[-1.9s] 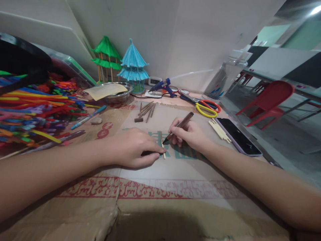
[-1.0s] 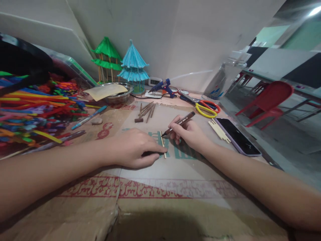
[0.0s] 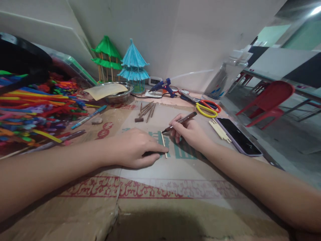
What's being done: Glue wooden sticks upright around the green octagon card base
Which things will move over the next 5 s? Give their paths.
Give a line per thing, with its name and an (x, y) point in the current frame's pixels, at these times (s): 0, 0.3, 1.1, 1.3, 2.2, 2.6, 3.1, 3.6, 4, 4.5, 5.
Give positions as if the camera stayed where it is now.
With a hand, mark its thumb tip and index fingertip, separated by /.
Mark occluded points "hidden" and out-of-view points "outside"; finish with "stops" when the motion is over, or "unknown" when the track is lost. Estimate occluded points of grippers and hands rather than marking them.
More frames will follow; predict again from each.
right hand: (170, 122)/(172, 126) (168, 127)/(172, 130) (168, 129)/(173, 130) (169, 130)/(173, 132) (169, 130)/(172, 132) (168, 125)/(173, 128) (169, 121)/(172, 126) (170, 120)/(172, 124) (170, 120)/(172, 124) (169, 124)/(173, 128) (170, 121)/(172, 125)

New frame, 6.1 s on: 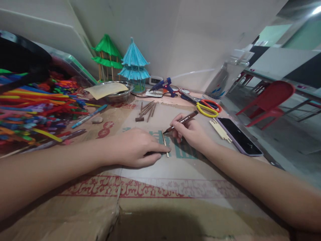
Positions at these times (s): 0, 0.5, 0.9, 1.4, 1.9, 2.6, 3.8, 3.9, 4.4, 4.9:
left hand: (159, 155)/(168, 153) (159, 155)/(169, 152) (159, 155)/(169, 152) (160, 155)/(169, 152) (159, 156)/(169, 152) (157, 138)/(165, 135) (158, 138)/(166, 134) (157, 138)/(165, 134) stops
right hand: (171, 122)/(172, 126) (170, 121)/(173, 125) (170, 120)/(171, 124) (169, 125)/(172, 129) (170, 130)/(173, 132) (171, 124)/(174, 127) (170, 125)/(174, 129) (170, 127)/(173, 130) stops

